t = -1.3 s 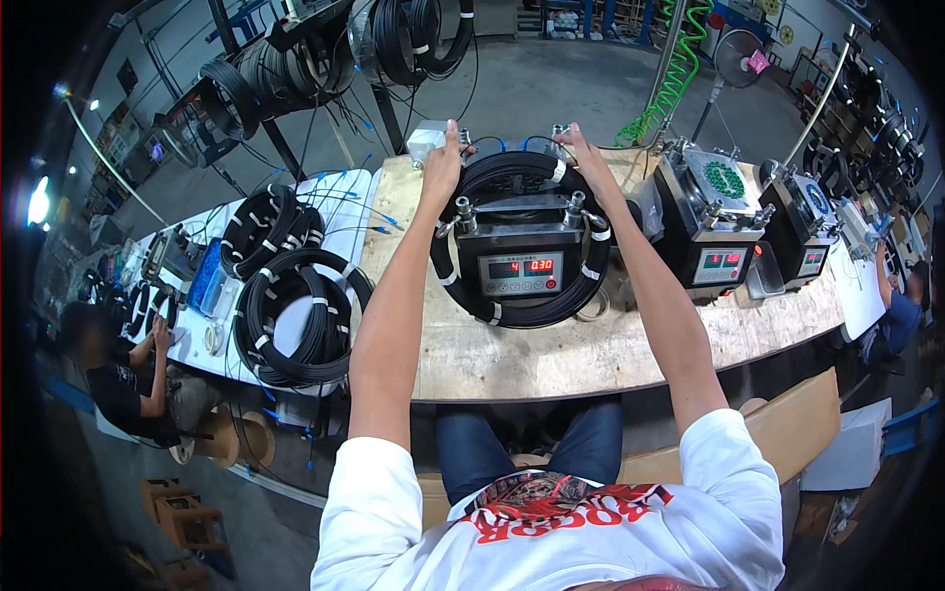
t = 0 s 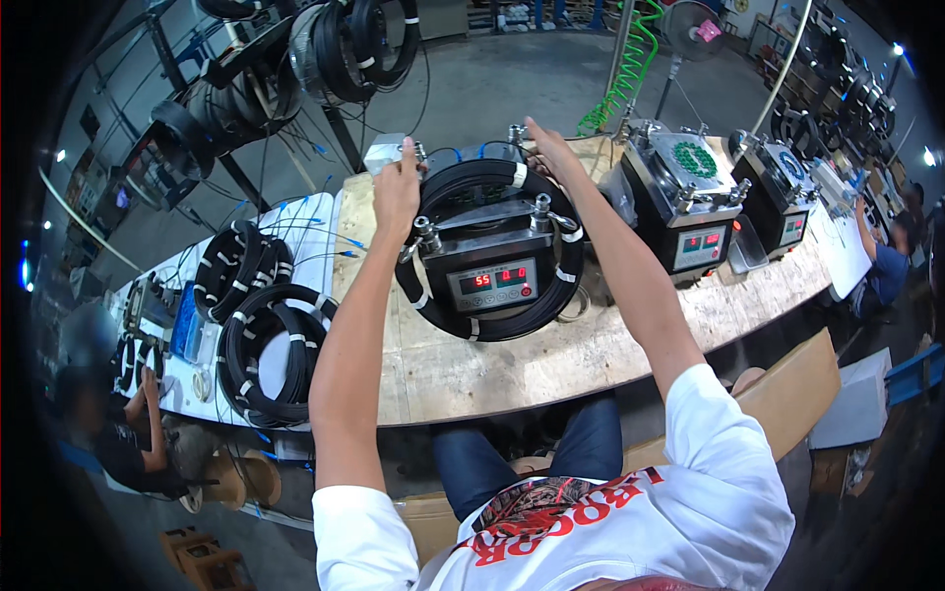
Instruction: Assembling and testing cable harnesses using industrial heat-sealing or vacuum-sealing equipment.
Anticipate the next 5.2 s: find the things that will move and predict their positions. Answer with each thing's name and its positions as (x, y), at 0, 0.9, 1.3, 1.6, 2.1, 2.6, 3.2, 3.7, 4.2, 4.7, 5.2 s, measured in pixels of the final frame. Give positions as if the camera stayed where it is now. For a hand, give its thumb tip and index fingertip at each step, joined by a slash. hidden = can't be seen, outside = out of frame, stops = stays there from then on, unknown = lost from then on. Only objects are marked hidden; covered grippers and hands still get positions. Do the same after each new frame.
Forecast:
left hand: (407, 141)/(423, 171) (408, 145)/(420, 178) (409, 144)/(422, 175) (406, 143)/(419, 170) (396, 140)/(407, 148) (402, 132)/(410, 150) (405, 129)/(439, 147) (413, 233)/(408, 229) (442, 244)/(433, 241) (443, 241)/(392, 199) (446, 238)/(400, 202)
right hand: (527, 119)/(526, 142) (530, 112)/(531, 106) (497, 133)/(491, 123) (500, 120)/(491, 109) (522, 161)/(526, 135) (518, 161)/(522, 134) (517, 160)/(524, 134) (518, 157)/(528, 128) (521, 156)/(533, 129) (555, 185)/(571, 171) (555, 222)/(577, 196)

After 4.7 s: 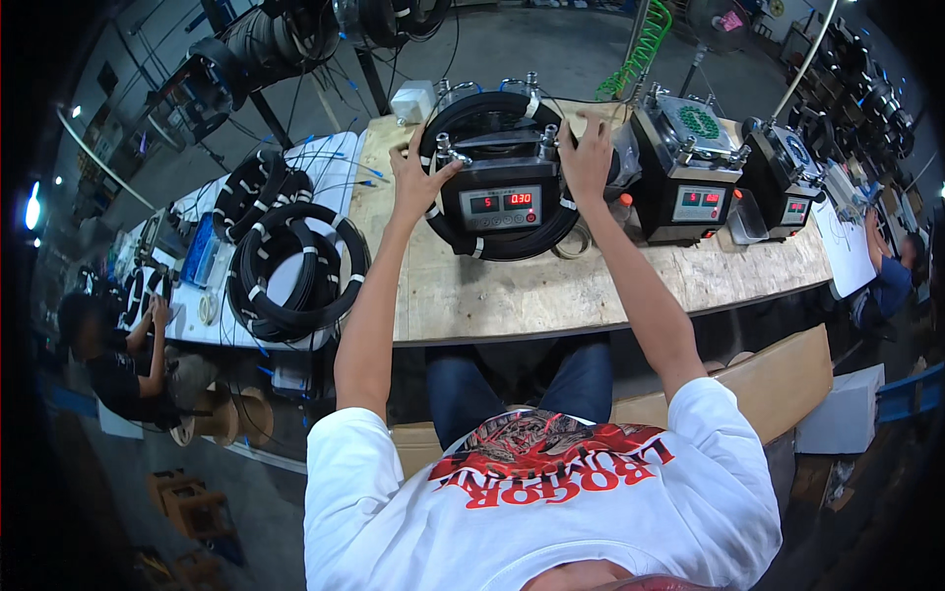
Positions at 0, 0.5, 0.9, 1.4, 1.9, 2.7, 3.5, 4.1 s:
left hand: (462, 165)/(421, 124) (466, 162)/(427, 129) (470, 164)/(430, 131) (466, 169)/(426, 135) (466, 168)/(430, 136) (479, 90)/(473, 77) (473, 91)/(469, 87) (418, 173)/(419, 157)
right hand: (569, 125)/(585, 116) (566, 157)/(588, 136) (547, 160)/(564, 127) (517, 75)/(522, 62) (507, 103)/(507, 91) (552, 80)/(549, 82) (551, 81)/(552, 81) (569, 144)/(579, 126)

